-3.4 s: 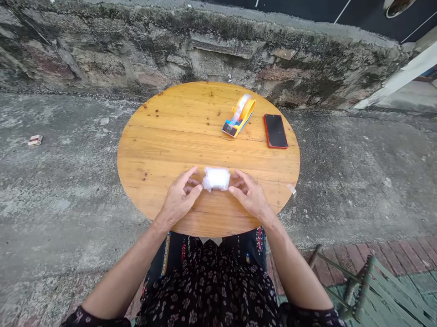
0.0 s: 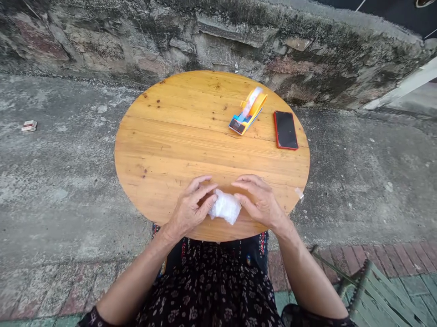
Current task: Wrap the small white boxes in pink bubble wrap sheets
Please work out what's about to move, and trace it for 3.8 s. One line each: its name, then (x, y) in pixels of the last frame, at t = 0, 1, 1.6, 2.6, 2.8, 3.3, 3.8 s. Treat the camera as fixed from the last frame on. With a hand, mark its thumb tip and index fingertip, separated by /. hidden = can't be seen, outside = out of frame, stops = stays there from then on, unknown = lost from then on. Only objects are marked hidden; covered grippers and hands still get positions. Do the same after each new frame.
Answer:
pink bubble wrap sheet: (225, 207) (222, 180) (219, 184) (218, 186) (220, 184) (225, 171) (225, 169)
left hand: (213, 197)/(219, 186) (215, 172)/(216, 169) (213, 174)/(216, 171) (220, 197)/(214, 172) (220, 196)/(217, 169) (219, 182)/(210, 156) (222, 155)/(224, 157)
right hand: (237, 197)/(229, 186) (230, 180)/(225, 168) (223, 195)/(220, 189) (225, 173)/(224, 176) (226, 167)/(225, 171) (238, 143)/(239, 148) (236, 128)/(235, 130)

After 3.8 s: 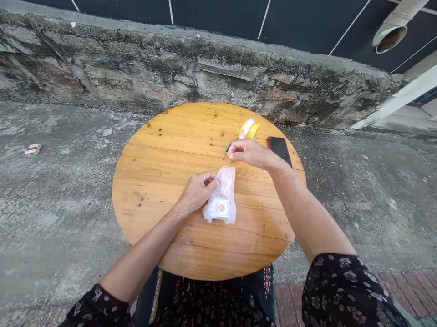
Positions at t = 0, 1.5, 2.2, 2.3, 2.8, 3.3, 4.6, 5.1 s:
pink bubble wrap sheet: (222, 195) (228, 196) (222, 195) (221, 194) (219, 201) (224, 216) (218, 218) (214, 208)
small white box with red logo: (221, 209) (221, 209) (221, 209) (221, 209) (221, 209) (221, 209) (271, 205) (273, 205)
left hand: (219, 182)/(221, 183) (211, 182)/(208, 178) (194, 192)/(196, 188) (190, 193)/(191, 186) (186, 192)/(186, 185) (201, 216)/(194, 186) (193, 205)/(187, 187) (190, 190)/(189, 178)
right hand: (232, 156)/(231, 157) (250, 184)/(253, 189) (245, 200)/(242, 189) (246, 198)/(243, 188) (250, 232)/(240, 234) (241, 272)/(226, 265) (260, 218)/(262, 198) (224, 221)/(219, 203)

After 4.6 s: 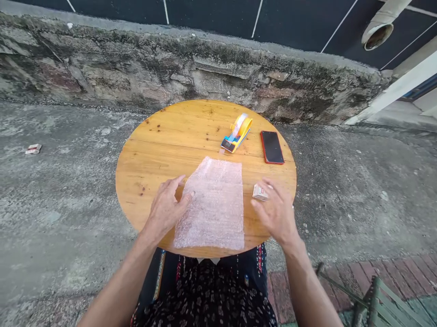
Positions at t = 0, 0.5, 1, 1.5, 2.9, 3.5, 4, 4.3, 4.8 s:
pink bubble wrap sheet: (213, 204) (210, 197) stops
left hand: (190, 192)/(185, 177) (187, 180)/(186, 170) (209, 193)/(216, 180) (208, 196)/(204, 175) (208, 194)/(207, 175) (192, 216)/(189, 192) (215, 201)/(215, 184) stops
right hand: (250, 202)/(252, 184) (219, 208)/(215, 192) (221, 196)/(215, 179) (224, 198)/(232, 179) (238, 220)/(235, 202) (219, 202)/(214, 187) (219, 202)/(217, 187) (226, 199)/(227, 184) (224, 188)/(227, 173)

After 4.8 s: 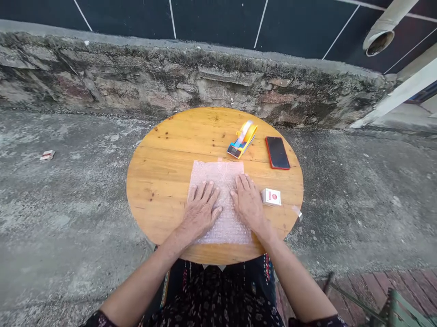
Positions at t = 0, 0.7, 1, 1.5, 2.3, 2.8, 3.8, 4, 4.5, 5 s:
small white box with red logo: (272, 197) (272, 197) (272, 197) (272, 197) (270, 197) (221, 196) (218, 196) stops
left hand: (221, 207)/(219, 190) (215, 212)/(219, 196) (222, 233)/(227, 210) (203, 257)/(210, 233) (200, 235)/(205, 220) (198, 231)/(202, 219) (197, 231)/(201, 219) (196, 232)/(199, 219) (198, 240)/(203, 231) (203, 240)/(209, 232)
right hand: (231, 193)/(233, 178) (228, 199)/(215, 187) (220, 191)/(208, 188) (223, 197)/(213, 191) (269, 201)/(270, 188) (223, 203)/(218, 189) (219, 203)/(215, 188) (224, 212)/(223, 198) (229, 237)/(227, 236) (220, 205)/(217, 191)

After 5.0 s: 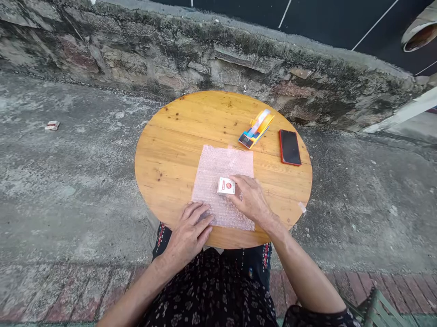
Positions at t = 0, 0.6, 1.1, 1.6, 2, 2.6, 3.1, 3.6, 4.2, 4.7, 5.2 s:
pink bubble wrap sheet: (223, 187) (223, 187) (223, 187) (225, 185) (227, 176) (227, 174) (225, 177) (226, 177) (228, 173) stops
left hand: (208, 225)/(215, 218) (209, 225)/(214, 218) (208, 222)/(211, 222) (217, 224)/(219, 216) (218, 197)/(221, 198) (219, 194)/(220, 197) (214, 203)/(217, 204) (215, 202)/(218, 205) (221, 184)/(223, 186) (224, 179)/(225, 179) (224, 177)/(223, 180)
right hand: (228, 194)/(227, 179) (228, 196)/(227, 182) (233, 224)/(232, 214) (237, 219)/(233, 222) (236, 207)/(238, 198) (242, 186)/(239, 183) (232, 189)/(225, 176) (233, 190)/(230, 174) (242, 190)/(239, 191) (242, 183)/(241, 186) (240, 180)/(242, 185)

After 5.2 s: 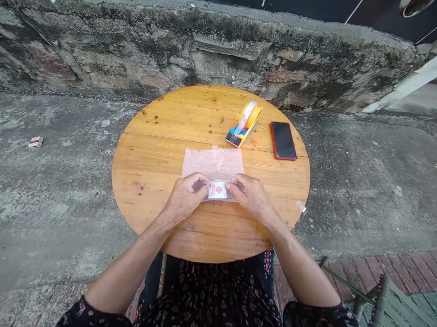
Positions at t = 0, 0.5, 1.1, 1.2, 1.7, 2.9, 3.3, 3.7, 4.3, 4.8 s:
left hand: (210, 185)/(210, 187) (206, 187)/(207, 188) (207, 191)/(209, 192) (207, 191)/(209, 192) (207, 191)/(208, 192) (182, 226)/(182, 219) (191, 202)/(196, 204) (195, 196)/(193, 198) (198, 191)/(194, 199) (201, 190)/(199, 191)
right hand: (228, 186)/(232, 190) (226, 182)/(230, 186) (229, 185)/(230, 188) (228, 184)/(230, 188) (235, 197)/(232, 193) (219, 202)/(213, 194) stops

